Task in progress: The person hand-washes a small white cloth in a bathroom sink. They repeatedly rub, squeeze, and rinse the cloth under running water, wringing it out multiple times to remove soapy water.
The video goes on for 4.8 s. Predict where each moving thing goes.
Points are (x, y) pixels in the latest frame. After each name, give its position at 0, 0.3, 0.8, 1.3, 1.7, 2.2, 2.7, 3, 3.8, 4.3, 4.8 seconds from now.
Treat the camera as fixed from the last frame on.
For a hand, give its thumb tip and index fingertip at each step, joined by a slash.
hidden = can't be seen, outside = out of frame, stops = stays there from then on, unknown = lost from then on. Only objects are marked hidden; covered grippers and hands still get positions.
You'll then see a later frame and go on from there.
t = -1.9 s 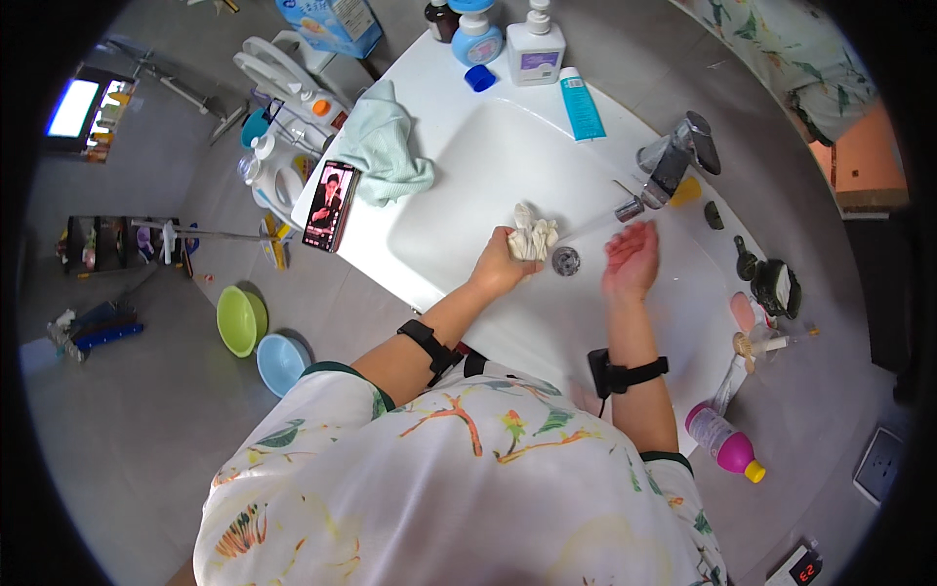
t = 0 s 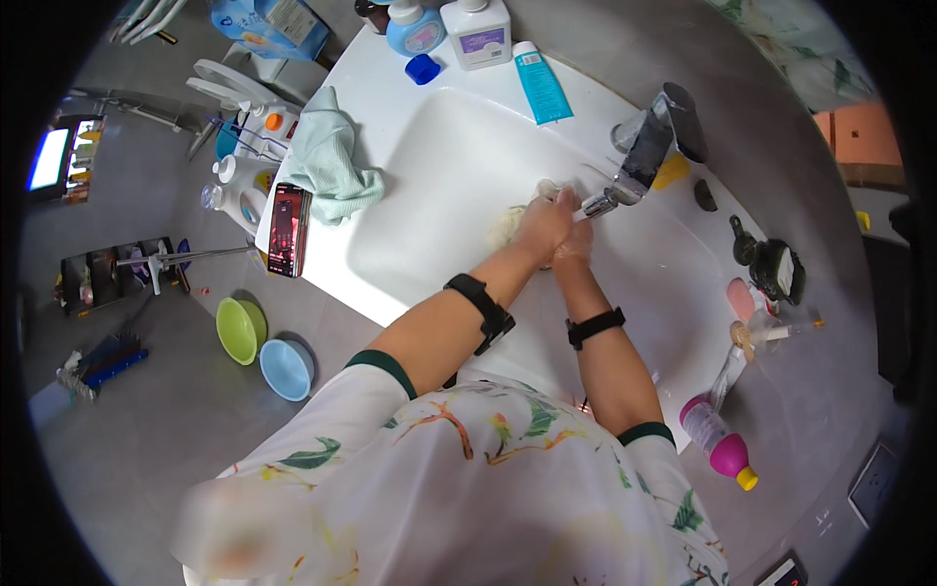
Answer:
left hand: (557, 196)/(569, 204) (575, 219)/(584, 202) (588, 224)/(597, 211) (570, 235)/(570, 225) (566, 213)/(573, 215) (558, 189)/(573, 206) (574, 206)/(567, 206) (575, 216)/(576, 210) (577, 254)/(590, 237) (571, 235)/(583, 220) (570, 225)/(574, 191)
right hand: (573, 197)/(561, 191) (595, 196)/(582, 206) (601, 193)/(581, 196) (572, 198)/(557, 201) (567, 200)/(559, 198) (557, 194)/(548, 190) (589, 209)/(568, 200) (541, 219)/(553, 202) (582, 192)/(575, 204) (574, 190)/(567, 205) (561, 189)/(555, 199)

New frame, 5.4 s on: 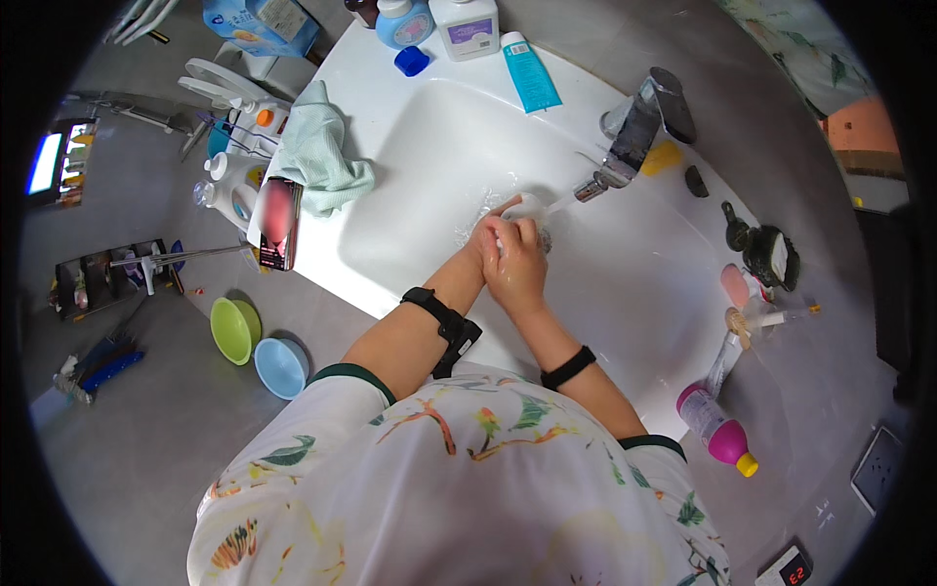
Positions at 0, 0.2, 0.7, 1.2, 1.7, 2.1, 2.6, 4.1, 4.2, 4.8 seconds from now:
small white cloth: (527, 221) (538, 244) (535, 237) (552, 239) (537, 226) (524, 216) (512, 197) (545, 195) (535, 202) (561, 216)
left hand: (508, 199)/(534, 209) (536, 212)/(545, 220) (530, 200)/(521, 198) (538, 205)/(550, 215) (499, 205)/(482, 205) (518, 183)/(524, 199) (506, 176)/(548, 184) (523, 169)/(552, 182) (526, 177)/(547, 190) (545, 190)/(560, 204)
right hand: (504, 236)/(504, 215) (549, 208)/(548, 215) (541, 244)/(547, 222) (552, 190)/(553, 202) (551, 225)/(564, 217) (526, 230)/(523, 215) (522, 187)/(524, 181) (545, 193)/(561, 184) (523, 198)/(546, 186) (562, 181)/(566, 187)

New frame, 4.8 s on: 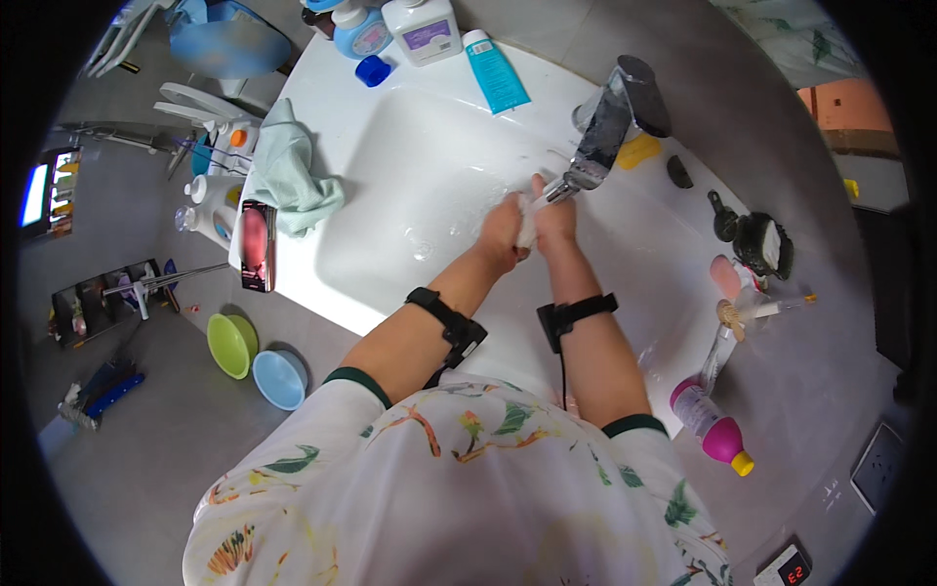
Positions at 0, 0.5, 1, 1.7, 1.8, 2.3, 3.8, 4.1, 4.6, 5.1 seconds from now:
small white cloth: (527, 220) (505, 202) (513, 206) (500, 196) (521, 213) (521, 200) (514, 211) (505, 223) (520, 227) (516, 215)
left hand: (513, 190)/(531, 202) (501, 168)/(521, 174) (514, 178)/(529, 186) (500, 175)/(521, 181) (516, 180)/(530, 191) (496, 161)/(517, 167) (507, 177)/(523, 178) (525, 211)/(523, 199) (507, 183)/(526, 189) (505, 181)/(521, 185)
right hand: (530, 179)/(536, 184) (514, 185)/(517, 183) (517, 190)/(527, 184) (506, 190)/(515, 192) (525, 186)/(532, 186) (538, 208)/(544, 190) (532, 176)/(533, 175) (500, 201)/(511, 200) (513, 176)/(525, 180) (526, 168)/(524, 174)

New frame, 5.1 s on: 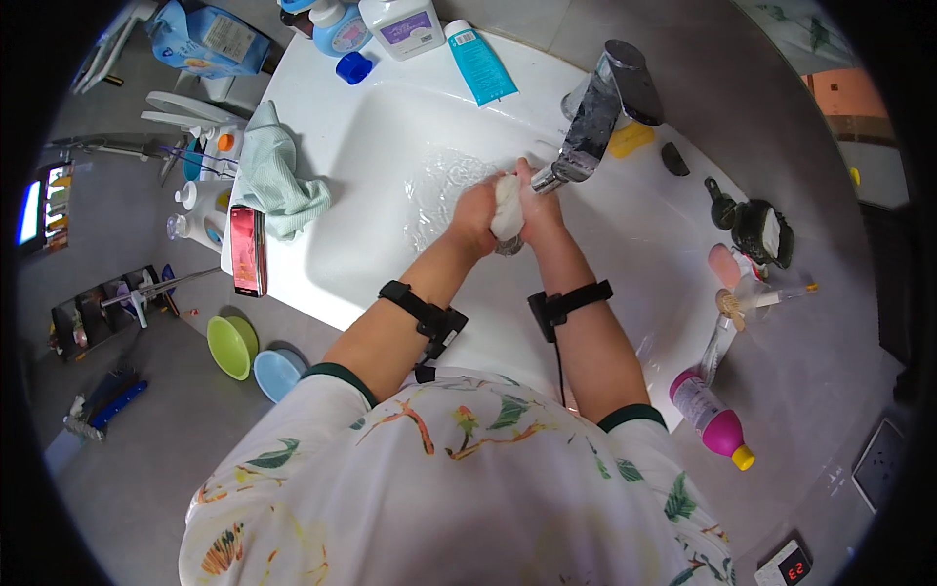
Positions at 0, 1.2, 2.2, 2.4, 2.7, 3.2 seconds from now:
small white cloth: (507, 208) (495, 224) (501, 217) (506, 218) (497, 211) (510, 216)
left hand: (494, 174)/(511, 178) (505, 200)/(524, 196) (494, 216)/(522, 203) (486, 218)/(518, 211) (481, 195)/(514, 201) (495, 185)/(511, 188)
right hand: (514, 160)/(513, 166) (485, 204)/(501, 201) (496, 249)/(506, 237) (522, 210)/(511, 211) (528, 177)/(534, 165) (516, 174)/(518, 173)

